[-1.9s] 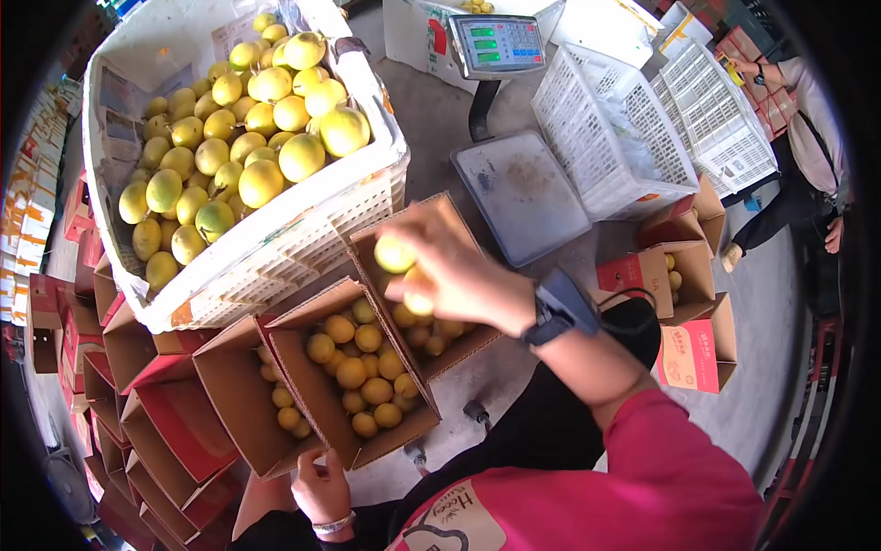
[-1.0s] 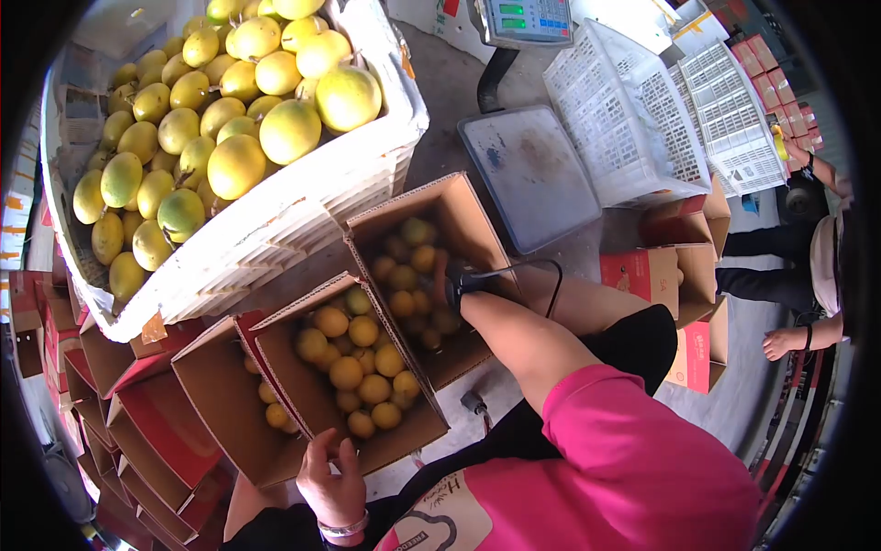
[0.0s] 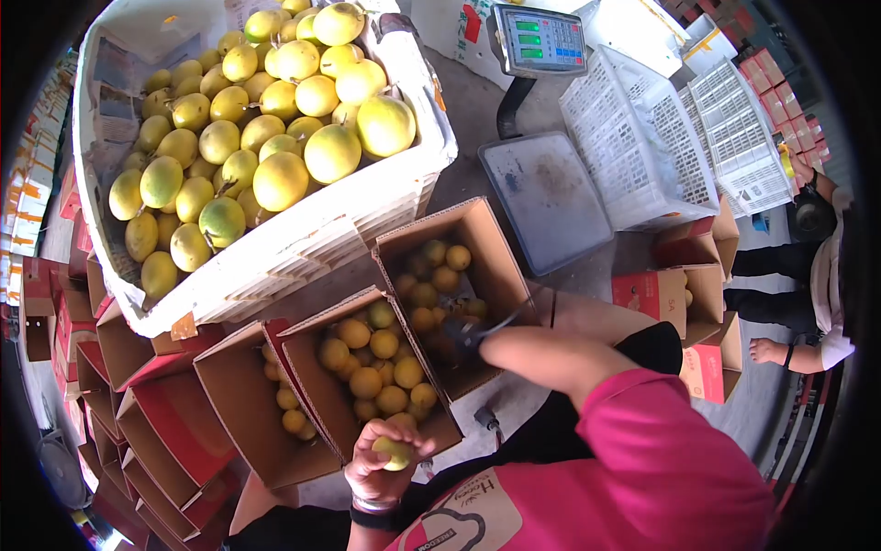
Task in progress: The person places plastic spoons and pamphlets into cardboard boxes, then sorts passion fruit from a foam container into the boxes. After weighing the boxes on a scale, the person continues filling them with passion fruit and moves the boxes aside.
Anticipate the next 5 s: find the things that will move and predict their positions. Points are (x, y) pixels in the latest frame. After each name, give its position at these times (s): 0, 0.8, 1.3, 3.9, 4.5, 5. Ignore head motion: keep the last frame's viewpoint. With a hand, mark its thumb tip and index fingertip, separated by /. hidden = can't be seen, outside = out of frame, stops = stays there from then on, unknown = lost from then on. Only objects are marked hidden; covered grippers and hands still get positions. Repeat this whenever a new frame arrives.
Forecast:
greenish passion fruit: (392, 450) (415, 474) (396, 461) (625, 342) hidden hidden
yellow passion fruit: hidden (409, 438) (379, 428) (588, 330) hidden hidden
left hand: (376, 455)/(396, 439) (403, 463)/(406, 409) (347, 436)/(405, 412) (584, 322)/(613, 304) unknown
right hand: (444, 349)/(450, 343) (465, 308)/(464, 300) (472, 314)/(472, 297) (665, 326)/(657, 320) unknown

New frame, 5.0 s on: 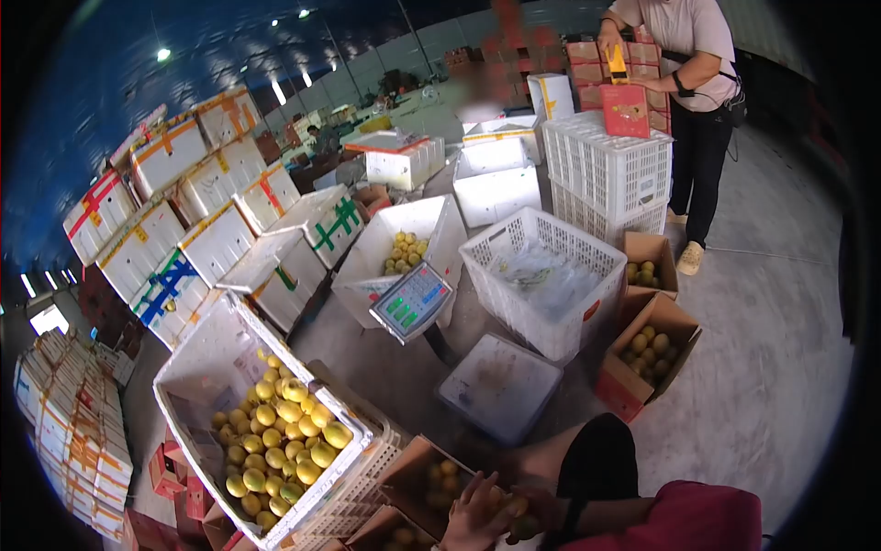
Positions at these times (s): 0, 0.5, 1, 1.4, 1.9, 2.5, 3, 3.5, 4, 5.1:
red cardboard box of passion fruit: (434, 485) (434, 485) (434, 485) (438, 489) (454, 503) (438, 503) (431, 496) stops
left hand: (514, 507)/(492, 474) (442, 523)/(423, 495) (459, 541)/(445, 529) (476, 546)/outside outside outside outside outside outside outside
right hand: (514, 488)/(489, 505) (463, 378)/(431, 400) (380, 372)/(378, 368) (472, 480)/(479, 471) (511, 488)/(515, 485) (475, 490)/(462, 475) (472, 509)/(473, 504) (469, 503)/(471, 502) (471, 535)/(468, 526) outside

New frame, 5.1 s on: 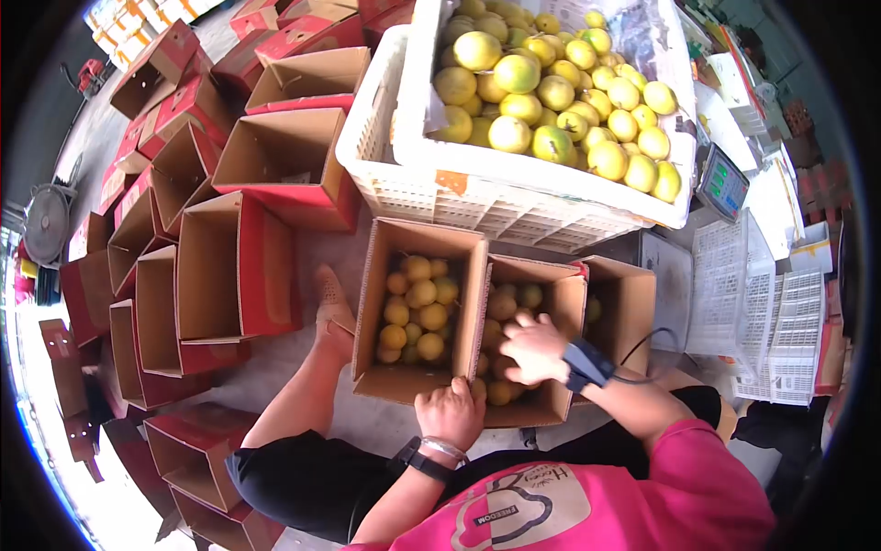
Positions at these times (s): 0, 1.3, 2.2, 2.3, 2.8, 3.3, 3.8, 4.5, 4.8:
small yellow passion fruit: hidden hidden (414, 420) (416, 419) (488, 380) (542, 450) (423, 408) (388, 394) (547, 405)
pale passion fruit with stem: hidden hidden hidden hidden hidden hidden hidden (426, 346) (560, 362)
left hand: (479, 396)/(461, 392) (479, 405)/(463, 383) (419, 416)/(438, 389) (419, 415)/(441, 390) (384, 415)/(454, 359) (535, 432)/(549, 410) (419, 393)/(422, 377) (390, 403)/(376, 370) (572, 483)/(595, 444)
right hand: (510, 370)/(509, 349) (412, 342)/(421, 338) (401, 333)/(409, 324) (408, 367)/(420, 363) (505, 389)/(481, 354) (561, 434)/(552, 419) (392, 286)/(390, 273) (449, 351)/(430, 318) (576, 363)/(540, 360)

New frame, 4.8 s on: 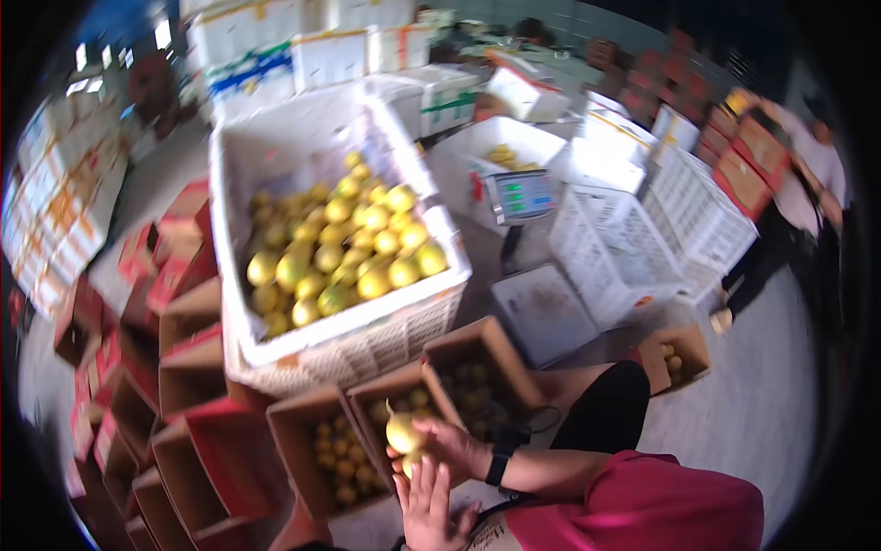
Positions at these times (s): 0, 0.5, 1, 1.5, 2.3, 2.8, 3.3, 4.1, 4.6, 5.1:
red cardboard box of passion fruit: (482, 379) (482, 379) (482, 379) (482, 379) (482, 379) (483, 379) (547, 326) (493, 406) (479, 408) (479, 408)
red cardboard box of passion fruit: (399, 420) (399, 420) (399, 420) (399, 420) (399, 420) (399, 420) (399, 420) (399, 420) (411, 444) (515, 408)
small yellow passion fruit: (417, 463) (569, 177) hidden hidden hidden hidden hidden hidden hidden hidden
pale passion fruit with stem: (405, 431) (551, 156) hidden hidden hidden hidden hidden hidden hidden hidden
left hand: (462, 502)/(435, 468) (432, 444)/(417, 413) (64, 398)/(50, 375) (328, 395)/(319, 373) (366, 376)/(363, 366) (502, 452)/(501, 437) (539, 394)/(547, 377) (462, 492)/(454, 504) (446, 499)/(458, 503) outside/(404, 539)
right hand: (415, 426)/(392, 438) (587, 170)/(561, 176) (468, 174)/(462, 176) (407, 211)/(408, 183) (506, 140)/(518, 114) (503, 366)/(519, 364) (586, 337)/(578, 335) (521, 383)/(518, 373) (392, 395)/(395, 393) (596, 297)/(613, 286)

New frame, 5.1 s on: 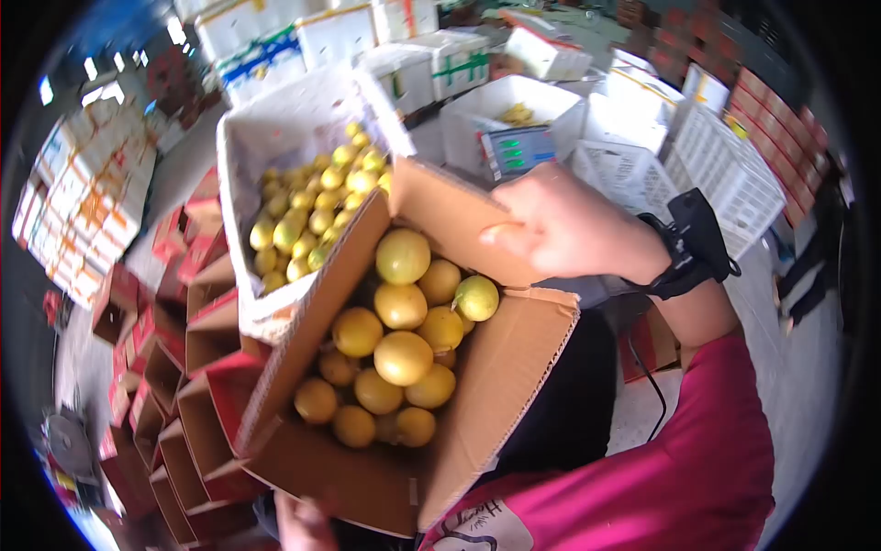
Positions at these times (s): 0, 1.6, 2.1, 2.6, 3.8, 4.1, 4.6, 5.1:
red cardboard box of passion fruit: (406, 351) (562, 240) stops
handful of large yellow passion fruit: hidden hidden hidden hidden hidden (353, 238) (367, 204) (577, 210)
green passion fruit: (320, 258) (320, 258) (320, 258) (320, 258) (320, 257) (321, 252) (310, 252) (547, 187)

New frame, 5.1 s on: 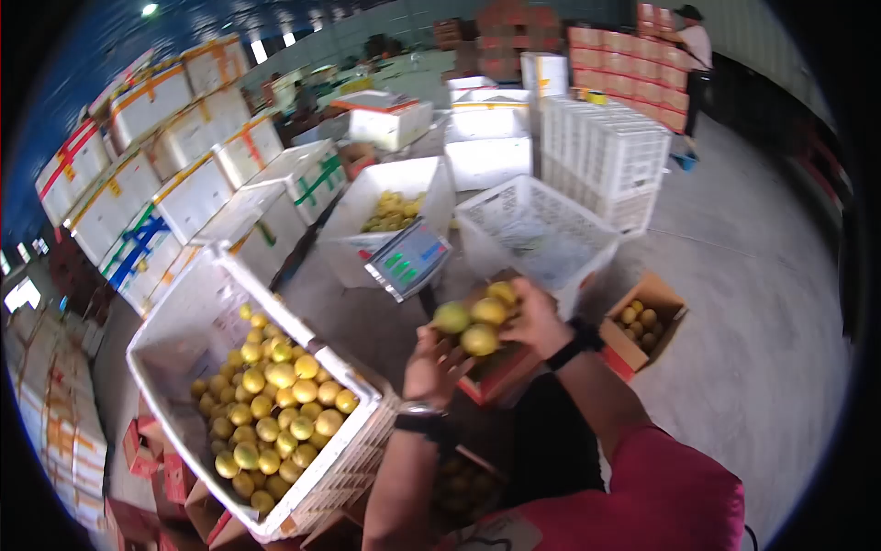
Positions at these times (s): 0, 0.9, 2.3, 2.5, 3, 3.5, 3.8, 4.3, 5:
handful of three yellow passion fruit: hidden hidden (288, 385) (331, 358) (486, 308) hidden hidden hidden hidden
left hand: (414, 331)/(439, 329) (267, 477)/(223, 452) (257, 466)/(231, 455) (258, 467)/(231, 455) (255, 465)/(229, 453) (241, 469)/(215, 463) stops
right hand: (512, 283)/(504, 287) (311, 399)/(277, 391) (280, 386)/(278, 376) (339, 317)/(315, 343) (510, 279)/(506, 282) (304, 431)/(288, 414) (290, 428)/(283, 413) (282, 416)/(263, 405) (350, 329)/(345, 322)

